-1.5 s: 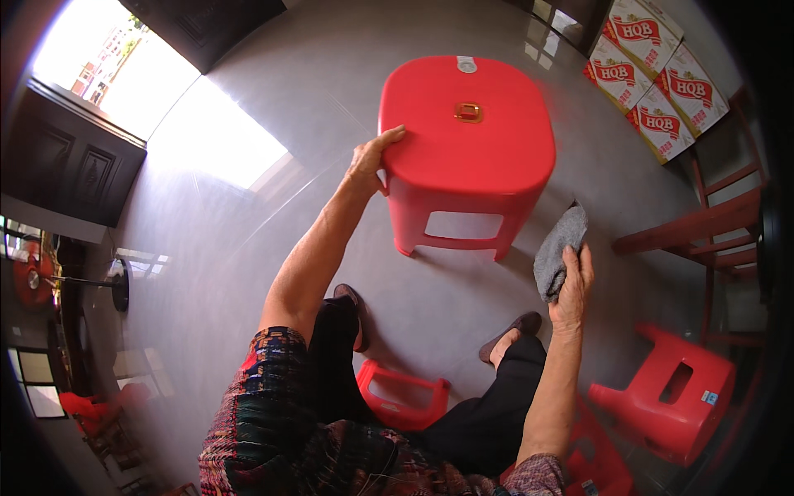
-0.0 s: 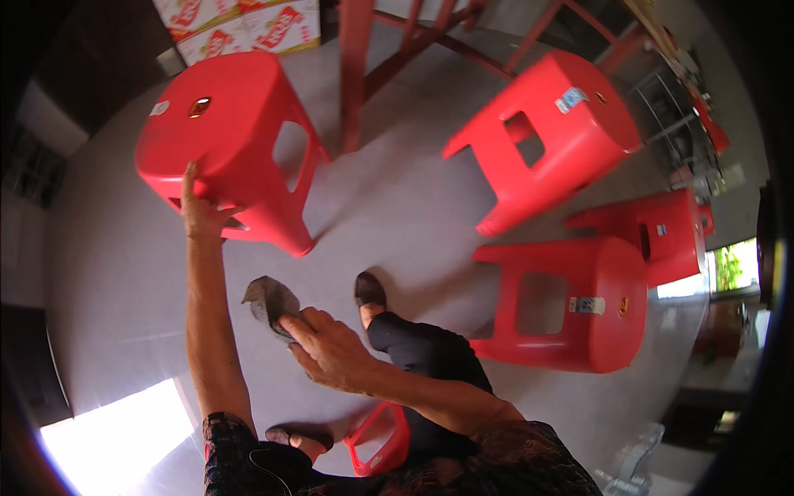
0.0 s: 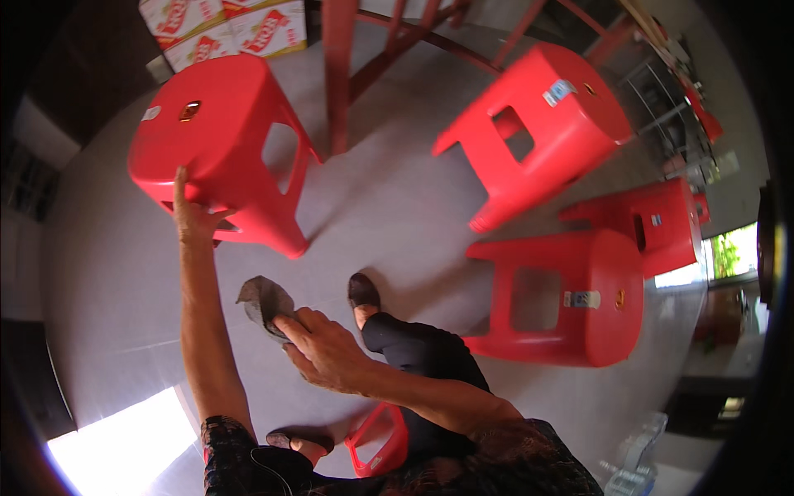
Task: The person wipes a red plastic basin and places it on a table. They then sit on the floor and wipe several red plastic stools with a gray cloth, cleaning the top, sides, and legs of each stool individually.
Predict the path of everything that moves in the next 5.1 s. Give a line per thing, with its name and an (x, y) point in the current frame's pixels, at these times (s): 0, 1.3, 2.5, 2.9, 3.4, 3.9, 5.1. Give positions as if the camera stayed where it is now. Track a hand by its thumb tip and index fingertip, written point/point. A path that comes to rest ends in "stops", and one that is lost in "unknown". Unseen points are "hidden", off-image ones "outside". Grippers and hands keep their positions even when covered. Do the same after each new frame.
red plastic stool: (564, 298) (580, 239) hidden hidden outside (293, 464) (282, 469)
gray cloth: (268, 306) (649, 239) (750, 154) hidden (304, 370) (358, 327) (143, 359)
left hand: (174, 157)/(191, 156) (583, 254)/(558, 247) unknown
right hand: (288, 330)/(274, 303) (647, 233)/(646, 229) unknown

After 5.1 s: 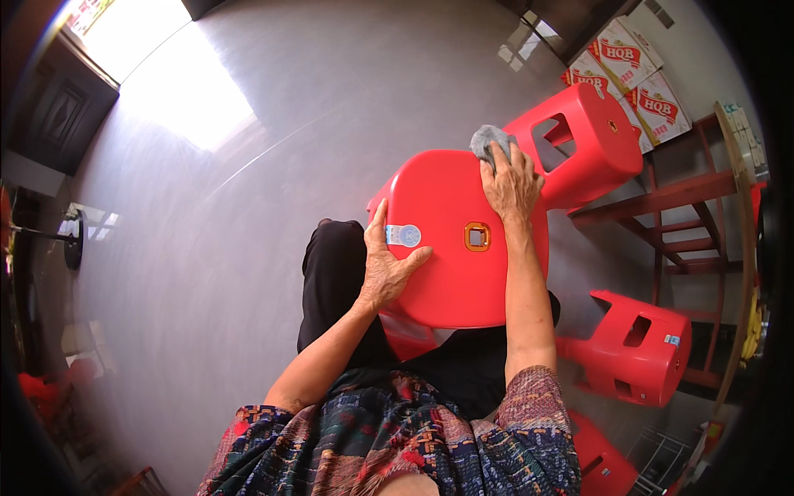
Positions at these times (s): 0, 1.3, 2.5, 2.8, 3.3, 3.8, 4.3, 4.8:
red plastic stool: (462, 239) (457, 241) (465, 246) (466, 243) (424, 235) (483, 245) (469, 241) (469, 241)
gray cloth: (491, 144) (506, 144) (524, 296) (527, 276) (445, 310) (549, 259) (521, 168) (517, 201)
left hand: (430, 250)/(383, 203) (452, 267)/(442, 222) (443, 268)/(441, 225) (436, 269)/(435, 225) (424, 273)/(427, 227) (432, 273)/(437, 228) (442, 279)/(442, 235) (449, 275)/(447, 236)
right hand: (487, 168)/(496, 148) (502, 170)/(514, 148) (522, 305)/(520, 291) (528, 291)/(522, 278) (466, 291)/(453, 290) (547, 278)/(541, 266) (516, 197)/(528, 172) (514, 240)/(525, 208)

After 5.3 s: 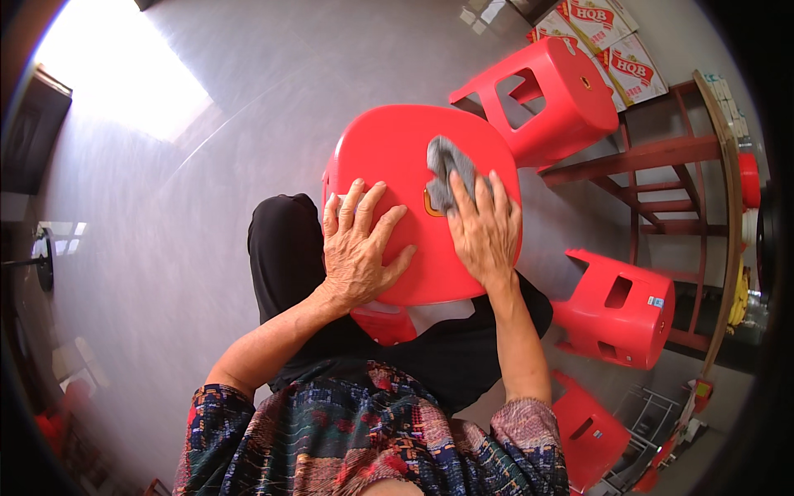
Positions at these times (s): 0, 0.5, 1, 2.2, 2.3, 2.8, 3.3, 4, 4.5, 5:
gray cloth: (448, 171) (439, 151) (453, 188) (451, 193) (455, 199) (444, 191) (444, 193) (390, 212) (365, 157) (375, 289)
left hand: (406, 249)/(403, 209) (412, 241)/(408, 207) (413, 240)/(409, 209) (411, 238)/(409, 210) (411, 237)/(408, 209) (408, 237)/(406, 209) (407, 237)/(404, 210) (391, 219)/(362, 186) (342, 200)/(349, 190) (342, 179)/(365, 182)
right hand: (456, 215)/(459, 177) (456, 188)/(450, 156) (460, 213)/(453, 197) (447, 209)/(451, 196) (455, 205)/(454, 196) (446, 223)/(443, 196) (445, 219)/(447, 199) (413, 250)/(394, 216) (390, 191)/(374, 157) (395, 307)/(375, 292)

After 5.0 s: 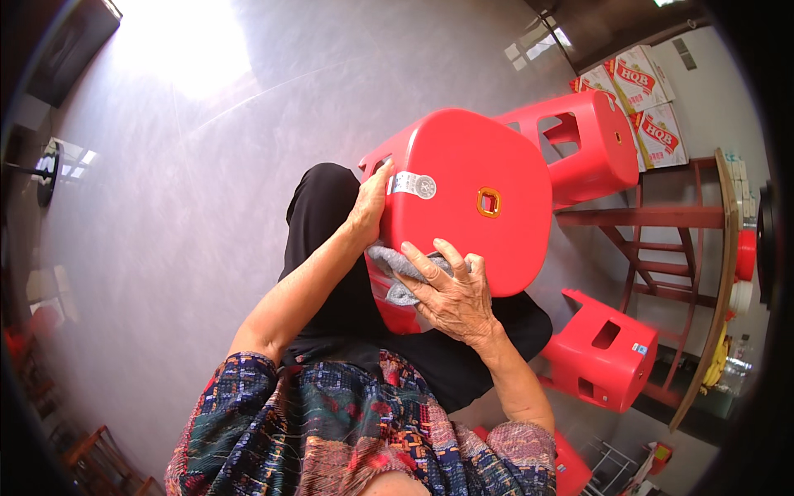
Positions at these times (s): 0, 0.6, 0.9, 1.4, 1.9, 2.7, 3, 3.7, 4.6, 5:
red plastic stool: (462, 203) (445, 203) (447, 201) (458, 202) (468, 206) (457, 213) (452, 207) (436, 190) (418, 187) (419, 187)
gray cloth: (403, 269) (400, 123) (453, 104) (549, 243) (535, 289) (520, 215) (517, 163) (384, 152) (392, 91) (395, 80)
left hand: (389, 163)/(407, 172) (374, 146)/(418, 165) (381, 151)/(416, 169) (394, 146)/(412, 156) (384, 164)/(407, 175) (353, 205)/(378, 206) (356, 197)/(377, 213) (372, 199)/(395, 218) (388, 219)/(407, 243) (387, 218)/(402, 243)
right hand: (418, 291)/(403, 272) (409, 133)/(409, 124) (462, 107)/(469, 108) (554, 194)/(533, 194) (555, 254)/(539, 241) (527, 239)/(520, 212) (520, 172)/(515, 163) (404, 172)/(384, 160) (394, 96)/(396, 90) (400, 92)/(399, 83)

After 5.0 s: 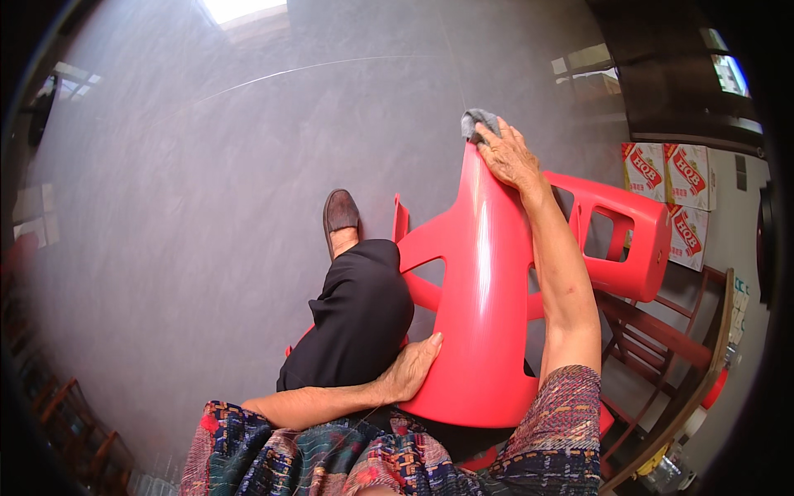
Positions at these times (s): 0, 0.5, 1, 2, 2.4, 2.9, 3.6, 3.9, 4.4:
red plastic stool: (474, 298) (483, 310) (494, 321) (493, 326) (489, 318) (500, 333) (521, 332) (510, 316) (491, 304)
gray cloth: (479, 125) (498, 260) (478, 348) (534, 333) (538, 361) (543, 346) (532, 355) (564, 263) (605, 213)
left hand: (435, 339)/(439, 356) (423, 310)/(448, 323) (394, 303)/(432, 309) (404, 300)/(427, 297) (393, 289)/(415, 284) (438, 323)/(435, 274) (484, 359)/(446, 356) (471, 368)/(437, 361) (457, 372)/(433, 361)
right hand: (481, 147)/(480, 128) (429, 289)/(441, 270) (433, 372)/(438, 340) (525, 359)/(536, 333) (549, 346)/(542, 327) (551, 345)/(543, 326) (507, 373)/(537, 356) (547, 277)/(568, 260) (599, 218)/(607, 222)

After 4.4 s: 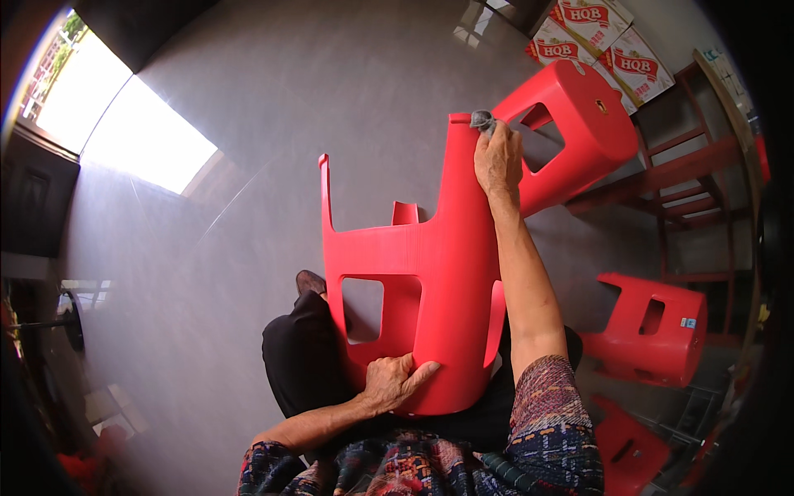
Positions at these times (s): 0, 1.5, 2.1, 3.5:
red plastic stool: (419, 288) (418, 280) (407, 302) (414, 293)
gray cloth: (483, 122) (487, 218) (430, 193) (478, 345)
left hand: (435, 367)/(416, 367) (409, 350)/(409, 354) (429, 364)/(413, 371) (358, 325)/(371, 341)
right hand: (480, 132)/(494, 127) (491, 229)/(498, 217) (425, 210)/(428, 178) (473, 366)/(492, 341)

